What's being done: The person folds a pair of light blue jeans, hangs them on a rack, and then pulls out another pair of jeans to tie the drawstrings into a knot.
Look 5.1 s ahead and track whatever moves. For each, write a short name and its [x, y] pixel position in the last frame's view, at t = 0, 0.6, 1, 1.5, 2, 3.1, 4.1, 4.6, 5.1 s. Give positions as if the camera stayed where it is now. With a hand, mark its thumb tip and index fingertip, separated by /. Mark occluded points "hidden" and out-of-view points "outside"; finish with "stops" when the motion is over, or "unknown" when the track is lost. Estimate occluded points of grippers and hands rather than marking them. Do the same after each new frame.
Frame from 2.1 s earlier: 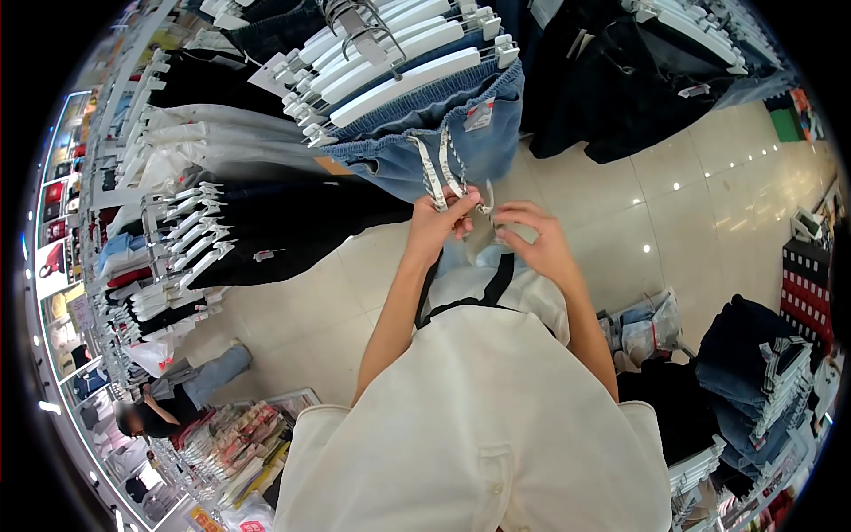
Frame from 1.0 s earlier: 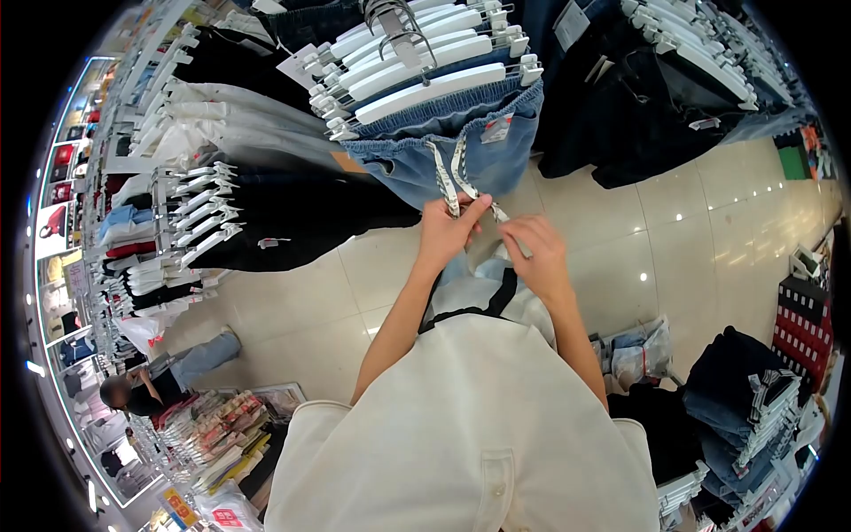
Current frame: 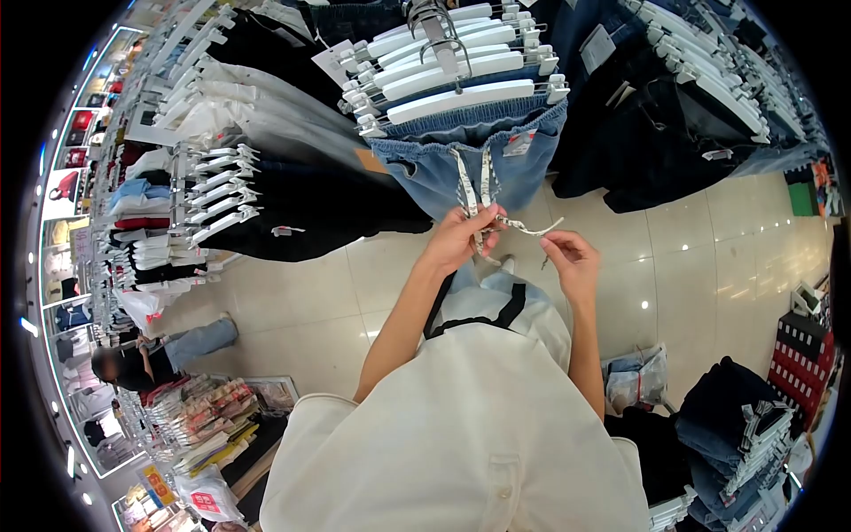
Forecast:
white and striped jeans drawstrings: [485, 197] [467, 186] [460, 184] [454, 178] [462, 183] [465, 182] [462, 173] [458, 173] [462, 190]
left hand: [490, 204]/[502, 213] [476, 194]/[481, 197] [472, 188]/[476, 194] [464, 181]/[471, 186] [483, 188]/[479, 189] [489, 197]/[483, 198] [477, 175]/[476, 187] [465, 173]/[474, 178] [449, 187]/[460, 205]
right hand: [544, 241]/[547, 233] [529, 239]/[530, 234] [518, 262]/[521, 256] [536, 254]/[543, 250] [495, 278]/[496, 263] [513, 226]/[517, 217] [497, 263]/[499, 260] [546, 264]/[551, 263] [557, 268]/[562, 267]

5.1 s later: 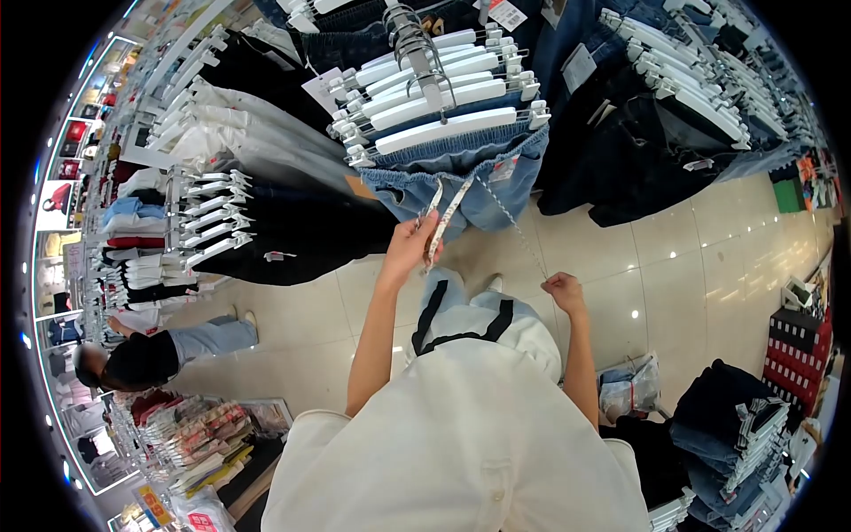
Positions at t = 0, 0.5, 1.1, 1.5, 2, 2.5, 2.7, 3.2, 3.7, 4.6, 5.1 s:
white and striped jeans drawstrings: [448, 214] [427, 210] [446, 225] [446, 202] [464, 198] [456, 195] [455, 197] [461, 195] [451, 198] [460, 208] [458, 204]
left hand: [436, 214]/[446, 230] [422, 237]/[424, 238] [459, 276]/[469, 277] [442, 215]/[439, 211] [450, 174]/[453, 182] [435, 168]/[441, 179] [436, 173]/[440, 183] [445, 179]/[448, 181] [443, 181]/[443, 180] [448, 192]/[451, 191] [444, 197]/[449, 192]
right hand: [543, 286]/[548, 284] [540, 273]/[535, 272] [464, 225]/[459, 219] [456, 191]/[455, 190] [465, 193]/[466, 188] [475, 194]/[478, 190] [473, 205]/[475, 201] [479, 182]/[481, 176] [495, 187]/[492, 187] [495, 185]/[488, 187] [490, 196]/[483, 198]

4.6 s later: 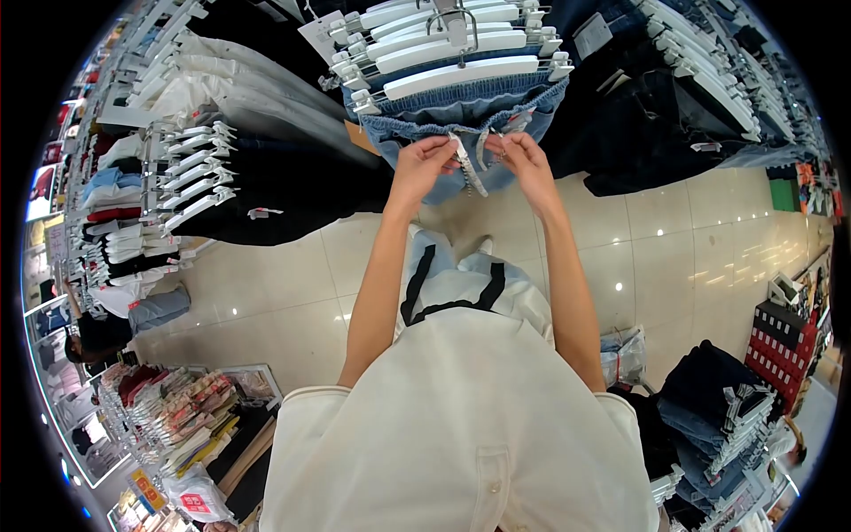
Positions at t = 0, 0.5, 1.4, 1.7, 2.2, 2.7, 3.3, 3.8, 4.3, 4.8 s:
white and striped jeans drawstrings: [467, 161] [465, 157] [459, 162] [460, 161] [462, 182] [456, 176] [474, 189] [473, 171] [450, 156] [474, 144]
left hand: [455, 142]/[457, 143] [450, 148]/[454, 144] [452, 170]/[455, 167] [462, 193]/[464, 199] [472, 238]/[470, 249] [461, 252]/[453, 260] [488, 167]/[496, 171] [475, 156]/[490, 159] [451, 179]/[462, 172] [465, 163]/[468, 158]
right hand: [507, 138]/[498, 140] [500, 150]/[492, 152] [509, 165]/[506, 159] [500, 184]/[498, 178] [475, 184]/[475, 171] [487, 154]/[494, 156] [472, 200]/[471, 196] [483, 220]/[489, 217] [434, 185]/[436, 175] [546, 149]/[544, 147]

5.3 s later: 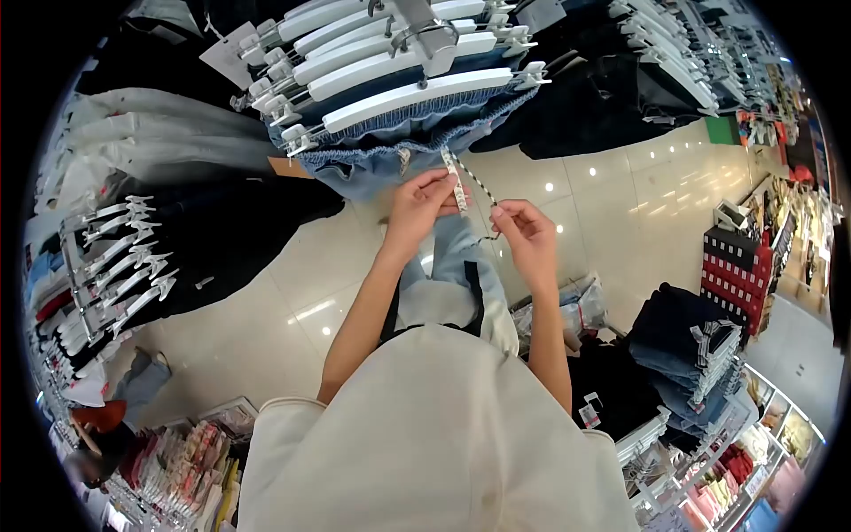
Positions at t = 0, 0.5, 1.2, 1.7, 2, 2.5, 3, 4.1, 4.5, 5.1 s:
white and striped jeans drawstrings: [457, 184] [458, 184] [440, 181] [438, 189] [436, 181] [419, 175] [446, 179] [404, 173] [405, 163] [416, 168]
left hand: [453, 177]/[459, 173] [448, 172]/[459, 173] [430, 197]/[433, 184] [420, 211]/[426, 199] [430, 214]/[429, 202] [402, 208]/[401, 202] [418, 203]/[412, 191] [401, 194]/[398, 190] [386, 195]/[386, 188] [390, 190]/[390, 184]
right hand: [495, 212]/[495, 207] [473, 219]/[472, 212] [457, 192]/[456, 176] [450, 198]/[450, 193] [468, 205]/[468, 201] [492, 201]/[491, 200] [455, 216]/[453, 204] [424, 185]/[419, 171] [421, 175]/[419, 170] [438, 187]/[435, 182]

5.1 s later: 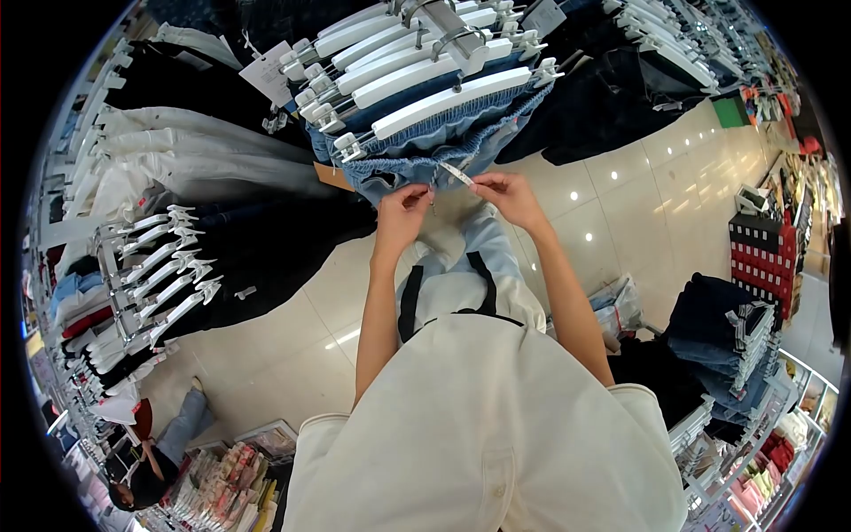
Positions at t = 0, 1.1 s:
right hand: [475, 189]/[471, 185] [457, 201]/[452, 190]

